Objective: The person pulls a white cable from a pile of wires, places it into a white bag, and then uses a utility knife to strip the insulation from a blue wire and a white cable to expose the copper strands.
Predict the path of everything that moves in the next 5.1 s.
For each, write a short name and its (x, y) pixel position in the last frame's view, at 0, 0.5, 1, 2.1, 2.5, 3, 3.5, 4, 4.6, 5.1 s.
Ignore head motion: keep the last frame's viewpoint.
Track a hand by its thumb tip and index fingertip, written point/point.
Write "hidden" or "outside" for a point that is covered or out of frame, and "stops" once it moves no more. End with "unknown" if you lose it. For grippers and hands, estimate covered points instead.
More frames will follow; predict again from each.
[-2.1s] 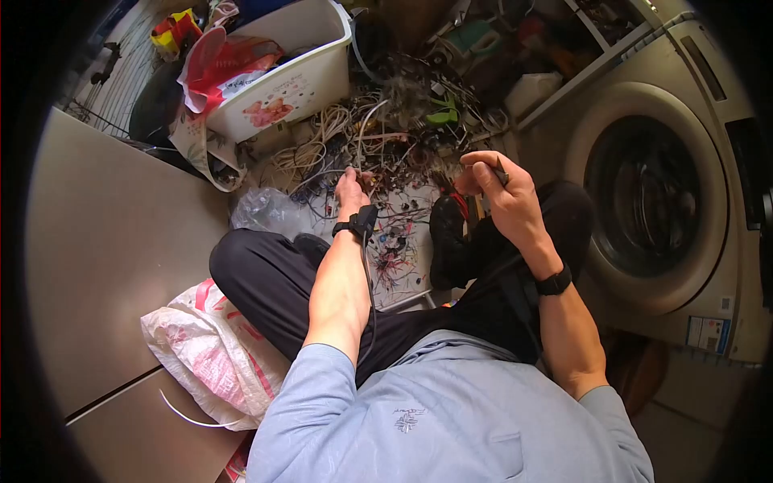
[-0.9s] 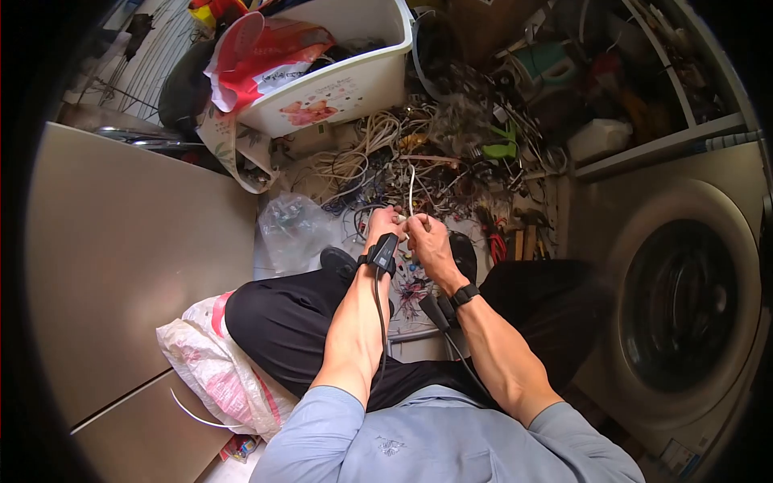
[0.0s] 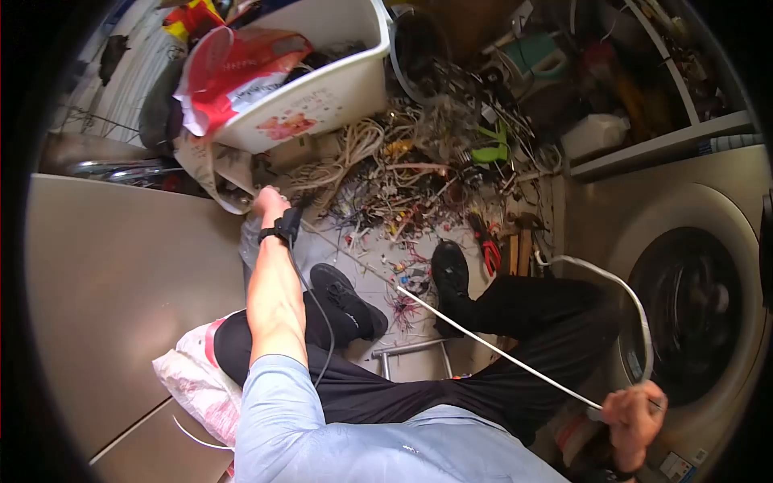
white cable: (600, 407) (624, 413) (495, 179) (374, 191) (352, 185) (359, 216) (340, 226) (339, 244) (351, 262) (340, 244)
grey cable: (332, 245) (258, 160) (113, 418) (210, 427) (222, 408) (223, 409) (224, 411) (224, 411) hidden hidden
utility knife: (628, 408) (657, 412) (497, 271) (450, 239) (439, 243) (431, 255) (406, 260) (411, 267) (403, 280) (416, 261)
white woven bag with red print: (199, 384) (199, 384) (199, 384) (199, 384) (248, 390) (244, 362) (235, 380) (233, 394) (233, 384) (198, 377)
short thin white cable piece: (197, 440) (197, 440) (197, 440) (197, 440) (197, 440) (197, 440) (193, 425) (189, 410) hidden hidden
left hand: (268, 189)/(271, 190) (262, 160)/(264, 175) unknown
right hand: (649, 387)/(642, 396) (700, 379)/(681, 395) (492, 203)/(480, 217) (405, 231)/(401, 240) (398, 239)/(406, 244) (391, 246)/(405, 239) (373, 257)/(390, 250) (381, 265)/(394, 257) (384, 280)/(394, 272) (377, 267)/(375, 271)

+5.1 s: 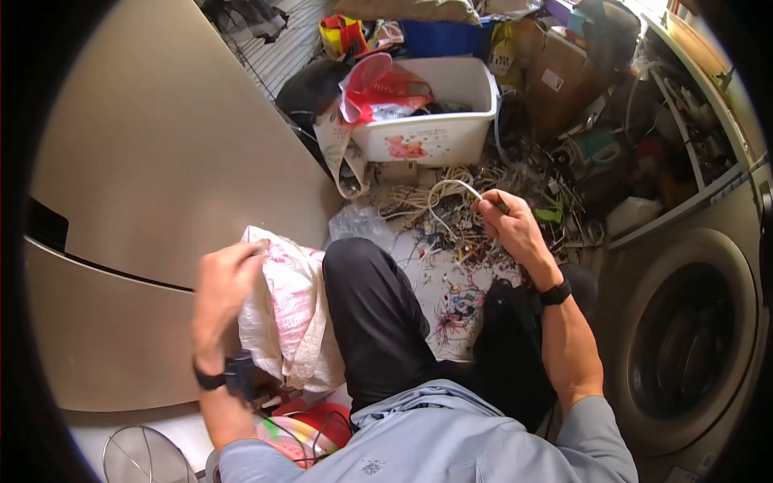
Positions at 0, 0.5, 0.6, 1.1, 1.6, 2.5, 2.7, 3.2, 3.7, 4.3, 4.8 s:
white cable: (465, 187) (443, 192) (442, 185) (502, 187) (477, 187) (478, 218) (488, 197) (480, 202) (487, 196) (483, 188) (481, 187)
utility knife: (501, 208) (481, 231) (476, 233) (522, 185) (495, 214) (517, 190) (515, 192) (503, 199) (516, 187) (506, 204) (502, 199)
left hand: (260, 259)/(263, 253) (421, 146)/(431, 145) (425, 138)/(435, 138) (491, 218)/(496, 227) (474, 158)/(482, 167) (489, 199)/(491, 202) (485, 194)/(488, 197) (479, 192)/(479, 195) (483, 194)/(485, 197) (470, 180)/(475, 186) (472, 186)/(476, 187)
right hand: (481, 204)/(477, 211) (462, 229)/(464, 236) (461, 230)/(463, 237) (512, 159)/(501, 165) (475, 210)/(478, 218) (502, 183)/(500, 190) (500, 184)/(498, 192) (489, 193)/(488, 198) (498, 177)/(494, 184) (499, 179)/(496, 185) (490, 187)/(488, 193)

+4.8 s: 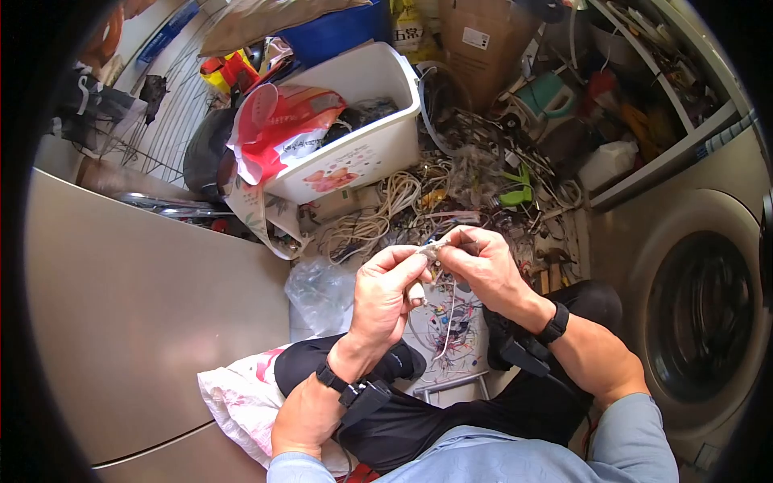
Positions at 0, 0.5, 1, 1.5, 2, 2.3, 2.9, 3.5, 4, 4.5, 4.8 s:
white cable: (429, 252) (429, 253) (453, 255) (459, 240) (435, 263) (442, 255) (466, 257) (452, 267) (453, 279) (449, 257) (453, 254)
utility knife: (463, 260) (465, 249) (488, 234) (510, 223) (505, 252) (518, 239) (528, 241) (522, 254) (502, 268) (511, 251) (515, 248)
blue wire: hidden hidden hidden hidden (460, 237) (487, 220) (489, 229) (476, 236) (476, 230) (496, 211) (500, 208)
left hand: (417, 256)/(422, 252) (415, 254)/(417, 249) (445, 262)/(448, 265) (451, 261)/(451, 253) (431, 229)/(445, 234) (427, 230)/(440, 240) (461, 260)/(460, 237) (437, 251)/(449, 250) (448, 255)/(454, 258) (423, 251)/(434, 258) (434, 256)/(433, 242)
right hand: (441, 249)/(440, 255) (439, 256)/(435, 246) (465, 215)/(461, 221) (482, 200)/(484, 212) (481, 217)/(486, 231) (510, 195)/(511, 209) (509, 203)/(506, 217) (500, 215)/(496, 230) (471, 253)/(469, 260) (494, 215)/(493, 226) (503, 210)/(499, 220)

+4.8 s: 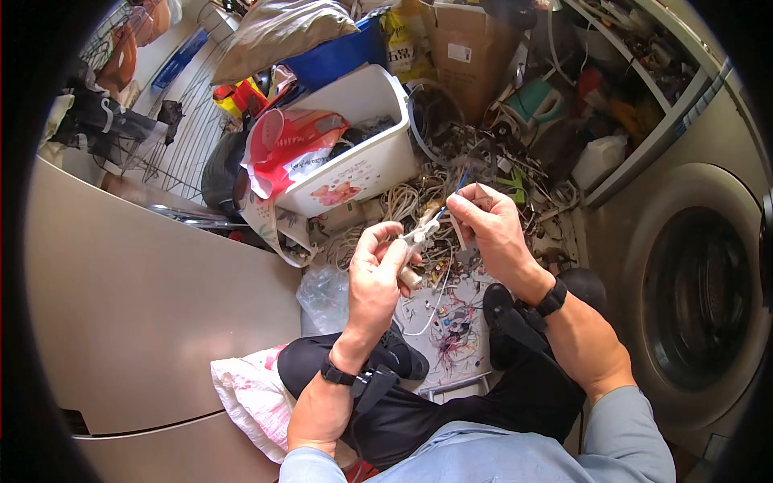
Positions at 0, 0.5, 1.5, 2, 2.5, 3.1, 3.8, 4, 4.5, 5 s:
white cable: (418, 239) (426, 235) (430, 260) (435, 278) (433, 272) (430, 305) (338, 306) (345, 276) (433, 250) (453, 273)
utility knife: (469, 229) (472, 230) (464, 229) (493, 203) (456, 231) (561, 162) (609, 176) (581, 181) (457, 216) (459, 217)
blue wire: (453, 197) (458, 191) (439, 221) (460, 197) (420, 199) (506, 194) (469, 228) (445, 183) (429, 213) (426, 220)
left hand: (400, 240)/(402, 230) (409, 247)/(408, 243) (424, 245)/(426, 239) (425, 265)/(429, 264) (425, 261)/(431, 261) (427, 285)/(429, 291) (335, 295)/(338, 300) (334, 256)/(343, 266) (420, 231)/(441, 236) (449, 251)/(462, 251)
right hand: (453, 197)/(453, 207) (453, 200)/(453, 208) (440, 211)/(440, 219) (471, 177)/(468, 184) (429, 229)/(428, 237) (561, 122)/(561, 128) (619, 145)/(617, 152) (588, 139)/(574, 147) (435, 209)/(433, 228) (436, 219)/(440, 228)

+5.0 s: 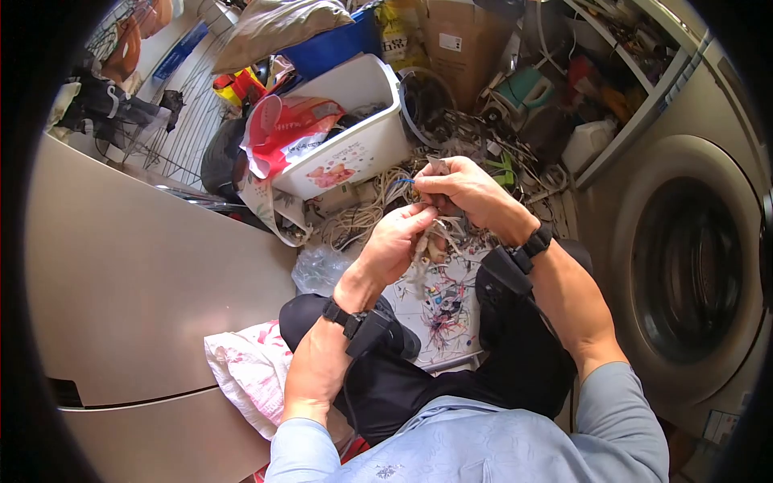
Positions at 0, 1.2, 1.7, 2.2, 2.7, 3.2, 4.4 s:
white cable: (435, 232) (385, 233) (368, 208) (327, 207) (338, 214) (349, 212) (397, 234)
utility knife: (440, 179) (476, 181) (435, 250) (446, 231) (441, 232) (435, 230) (427, 222)
blue wire: (408, 181) (472, 137) (415, 207) (429, 190) (429, 190) (424, 192) (422, 185)
left hand: (430, 211)/(443, 212) (365, 228)/(382, 219) (346, 193)/(353, 188) (274, 202)/(279, 200) (315, 209)/(305, 195) (333, 217)/(312, 196) (402, 235)/(406, 229)
right hand: (418, 180)/(421, 190) (459, 156)/(461, 156) (402, 234)/(407, 240) (418, 215)/(424, 221) (418, 209)/(426, 221) (412, 211)/(418, 222) (404, 206)/(404, 215)

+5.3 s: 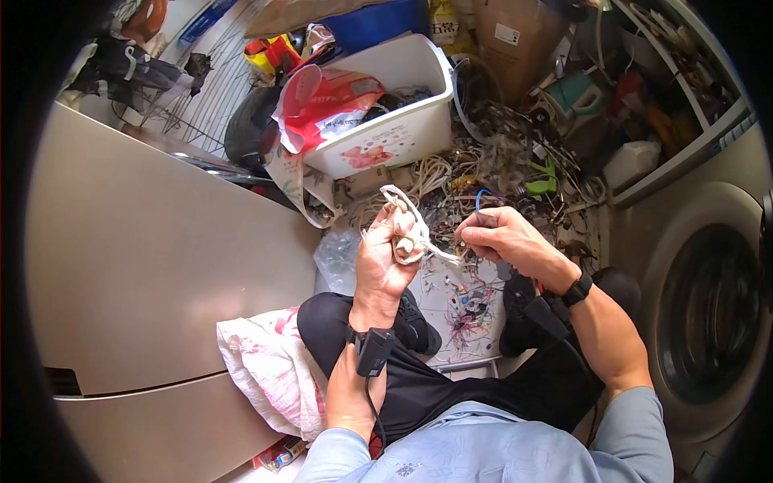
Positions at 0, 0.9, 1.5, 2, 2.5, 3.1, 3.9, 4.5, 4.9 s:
white cable: (411, 226) (262, 334) hidden hidden hidden hidden hidden hidden hidden
utility knife: (493, 239) (480, 236) (484, 227) (486, 240) (509, 290) (507, 191) (537, 197) (532, 202) (521, 207)
white woven bag with red print: (268, 367) (268, 367) (294, 372) (257, 352) stops
blue wire: (479, 199) (463, 195) (466, 200) (454, 217) (422, 247) (468, 187) (505, 181) (508, 201) (493, 203)
left hand: (392, 211)/(397, 209) (210, 301)/(227, 308) (283, 364)/(285, 356) (287, 312)/(303, 307) (410, 185)/(425, 187) (459, 224)/(468, 228) (482, 316)/(485, 312) (503, 277)/(514, 282) (482, 239)/(489, 243)
right hand: (464, 233)/(463, 241) (449, 220)/(446, 225) (460, 231)/(461, 237) (469, 251)/(465, 253) (466, 318)/(467, 315) (486, 190)/(475, 202) (515, 179)/(510, 187) (515, 181)/(513, 181) (501, 186)/(498, 190)

